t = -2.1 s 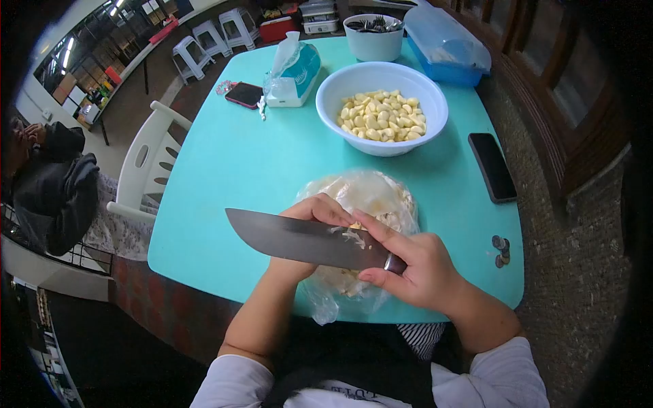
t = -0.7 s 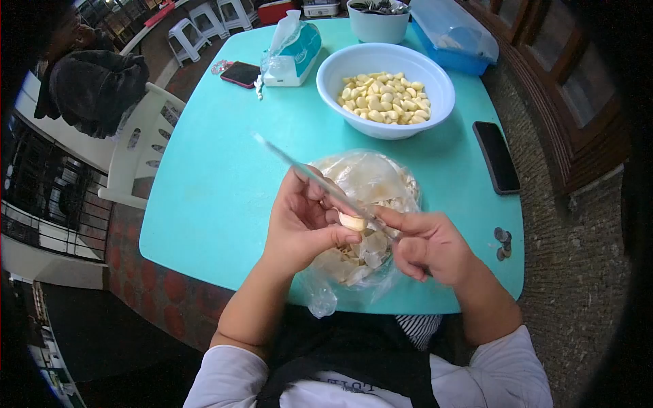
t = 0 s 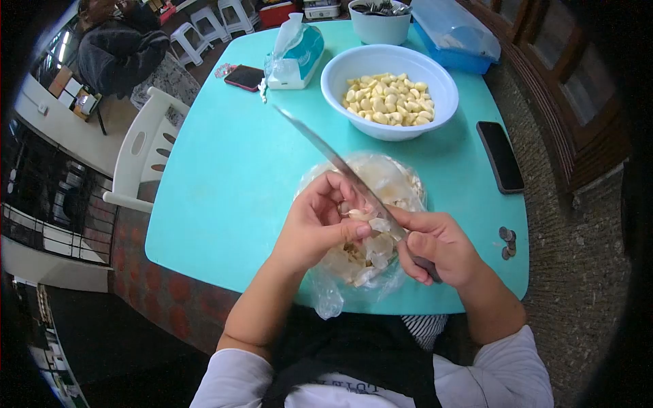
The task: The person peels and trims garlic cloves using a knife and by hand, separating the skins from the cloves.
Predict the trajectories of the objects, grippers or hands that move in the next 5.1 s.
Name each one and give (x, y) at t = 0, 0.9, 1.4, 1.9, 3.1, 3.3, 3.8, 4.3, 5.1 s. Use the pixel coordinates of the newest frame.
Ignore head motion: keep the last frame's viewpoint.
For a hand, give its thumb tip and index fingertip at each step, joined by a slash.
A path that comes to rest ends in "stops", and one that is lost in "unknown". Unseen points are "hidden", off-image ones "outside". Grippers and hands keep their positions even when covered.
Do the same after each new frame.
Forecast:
large kitchen knife: (359, 187) (331, 233) (335, 210) (380, 172) (332, 241) (329, 242) (324, 228) (361, 183) (363, 177)
left hand: (370, 230)/(349, 197) (365, 223)/(351, 220) (363, 228)/(349, 220) (360, 231)/(342, 212) (347, 218)/(314, 169) (349, 222)/(316, 172) (353, 230)/(313, 178) (351, 231)/(336, 194) (356, 232)/(349, 202)
right hand: (408, 233)/(376, 208) (381, 268)/(375, 205) (382, 252)/(375, 201) (426, 208)/(380, 223) (388, 272)/(374, 212) (387, 274)/(369, 216) (390, 264)/(366, 219) (413, 225)/(371, 217) (408, 225)/(376, 204)

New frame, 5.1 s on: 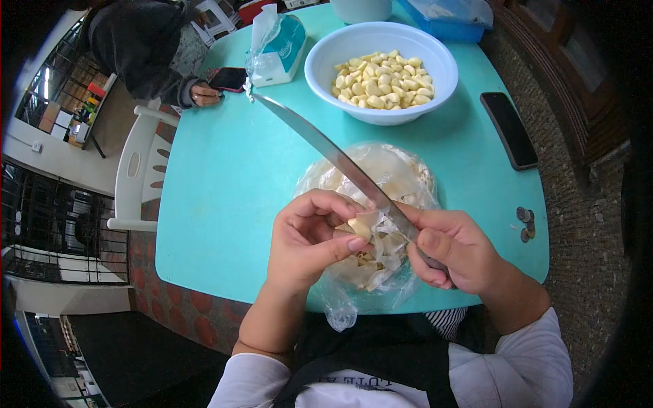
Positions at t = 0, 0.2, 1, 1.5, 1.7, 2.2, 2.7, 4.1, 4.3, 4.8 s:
large kitchen knife: (359, 181) (353, 191) (322, 232) (338, 209) (322, 233) (327, 224) (361, 181) (326, 231) (345, 190) (333, 210)
single garlic clove: (359, 227) (358, 225) (347, 230) (341, 234) (343, 231) (348, 224) (353, 216) (356, 210) (358, 218) (356, 216)
left hand: (359, 244)/(347, 211) (356, 242)/(347, 211) (367, 241)/(344, 221) (362, 239)/(351, 213) (365, 243)/(350, 217) (361, 241)/(350, 219) (351, 226)/(336, 207) (336, 225)/(336, 209) (341, 222)/(342, 200) (354, 233)/(348, 190)
right hand: (416, 233)/(379, 209) (410, 247)/(384, 199) (386, 276)/(370, 211) (395, 267)/(374, 212) (390, 277)/(373, 209) (393, 266)/(370, 211) (410, 232)/(380, 203) (392, 270)/(377, 202) (412, 252)/(379, 216) (402, 253)/(378, 204)

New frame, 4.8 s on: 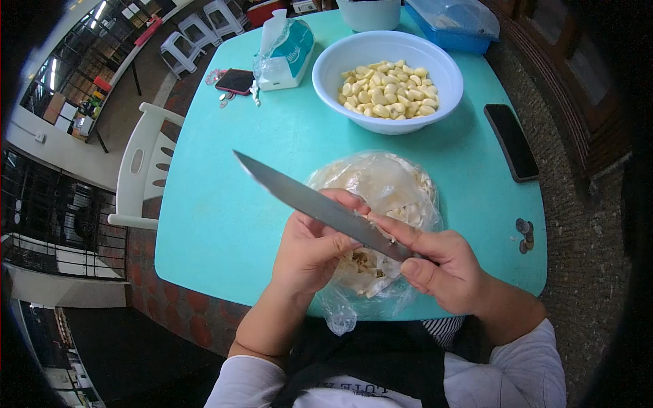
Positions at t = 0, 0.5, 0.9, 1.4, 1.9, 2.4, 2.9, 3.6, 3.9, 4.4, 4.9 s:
large kitchen knife: (337, 216) (382, 177) (327, 254) (321, 255) (345, 213) (396, 190) (385, 206) (390, 197) (382, 214) (370, 232) (412, 167)
single garlic clove: (359, 223) (356, 221) (358, 225) (350, 212) (341, 200) (333, 189) (315, 183) hidden hidden hidden hidden
clear plastic bag of garlic and skins: (375, 226) (375, 226) (375, 226) (375, 226) (375, 226) (375, 226) (375, 226) (375, 226) (359, 242) (353, 245) (363, 242)
left hand: (357, 240)/(352, 197) (358, 244)/(333, 175) (365, 234)/(300, 171) (359, 245)/(316, 203) (364, 233)/(324, 196) (329, 204)/(312, 177) (312, 194)/(295, 175) (298, 100)/(302, 95) (362, 294)/(355, 277) (336, 297)/(319, 307) (346, 262)/(348, 246)
right hand: (403, 260)/(381, 212) (427, 238)/(398, 198) (392, 288)/(386, 210) (383, 290)/(374, 219) (401, 261)/(379, 210) (432, 216)/(407, 243) (416, 223)/(384, 242) (430, 216)/(392, 218) (420, 240)/(374, 241) (399, 264)/(374, 239) (423, 205)/(436, 146)

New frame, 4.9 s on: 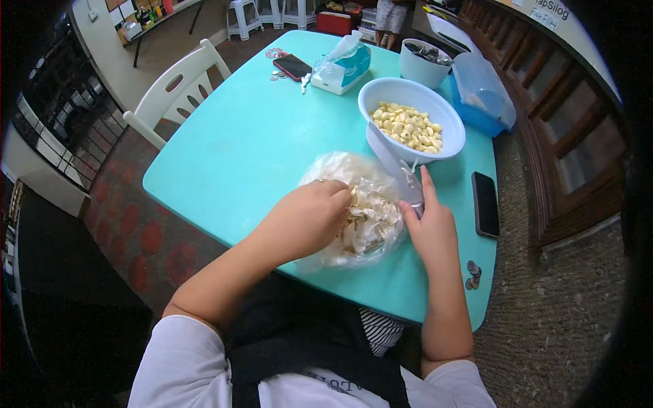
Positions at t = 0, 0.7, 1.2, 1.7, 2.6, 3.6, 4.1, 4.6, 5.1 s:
large kitchen knife: (405, 181) (400, 184) (424, 200) stops
clear plastic bag of garlic and skins: (355, 211) (350, 207) (363, 218) (363, 218) (350, 211) (356, 195) (357, 188) (362, 196) (360, 182)
left hand: (340, 216)/(346, 205) (355, 243)/(361, 218) (324, 276)/(342, 235) (329, 243)/(359, 232) (349, 243)/(350, 237) (357, 181)/(382, 164) (356, 175)/(384, 157) (356, 176)/(377, 144) (373, 210)/(385, 178)
right hand: (405, 205)/(428, 169) (406, 209)/(420, 181) (544, 354)/(552, 329) unknown

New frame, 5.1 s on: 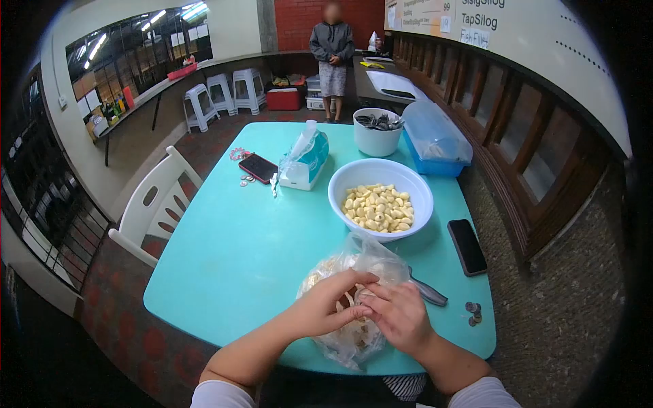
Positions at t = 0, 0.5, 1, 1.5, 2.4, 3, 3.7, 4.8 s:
unpeeled garlic bulb chunk: (364, 297) (364, 295) (357, 284) (365, 296) (375, 307) (380, 319) (403, 283) (376, 301)
left hand: (369, 311)/(373, 281) (364, 312)/(374, 284) (361, 299)/(360, 271) (365, 310)/(366, 288) (371, 322)/(369, 298) (370, 337)/(375, 317) (345, 287)/(342, 258) (371, 314)/(373, 288)
right hand: (370, 314)/(367, 297) (386, 303)/(383, 294) (379, 304)/(383, 288) (370, 311)/(375, 280) (374, 316)/(379, 294) (381, 331)/(385, 313) (398, 286)/(405, 265) (380, 307)/(384, 291)

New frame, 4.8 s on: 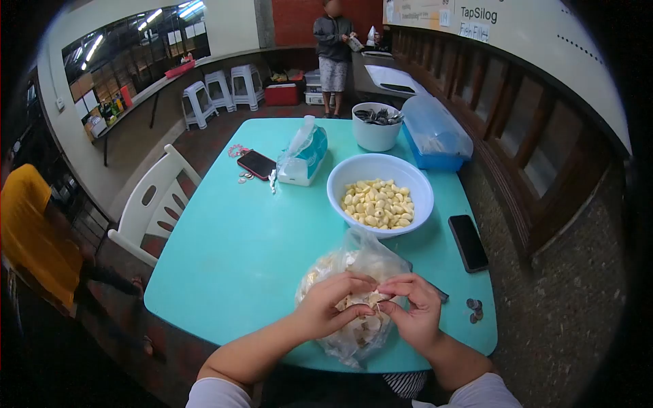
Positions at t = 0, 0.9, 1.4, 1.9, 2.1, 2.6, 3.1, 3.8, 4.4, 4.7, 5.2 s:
unpeeled garlic bulb chunk: (375, 300) (375, 303) (373, 308) hidden hidden hidden (361, 277) (376, 302) (388, 311) (349, 273) (347, 276)
left hand: (370, 313)/(372, 287) (369, 319)/(367, 292) (373, 324)/(378, 290) (373, 314)/(377, 304) (389, 299)/(395, 289) (375, 314)/(386, 307) (355, 279)/(363, 265) (370, 312)/(371, 299) (371, 323)/(377, 312) (349, 281)/(344, 265) (350, 280)/(350, 263)
right hand: (379, 306)/(384, 289) (378, 308)/(382, 295) (381, 313)/(384, 292) (363, 318)/(361, 295) (357, 320)/(352, 300) (395, 289)/(391, 279) (403, 292)/(395, 304) (376, 310)/(373, 302) (402, 296)/(391, 302) (403, 287)/(397, 300) (374, 301)/(376, 294)

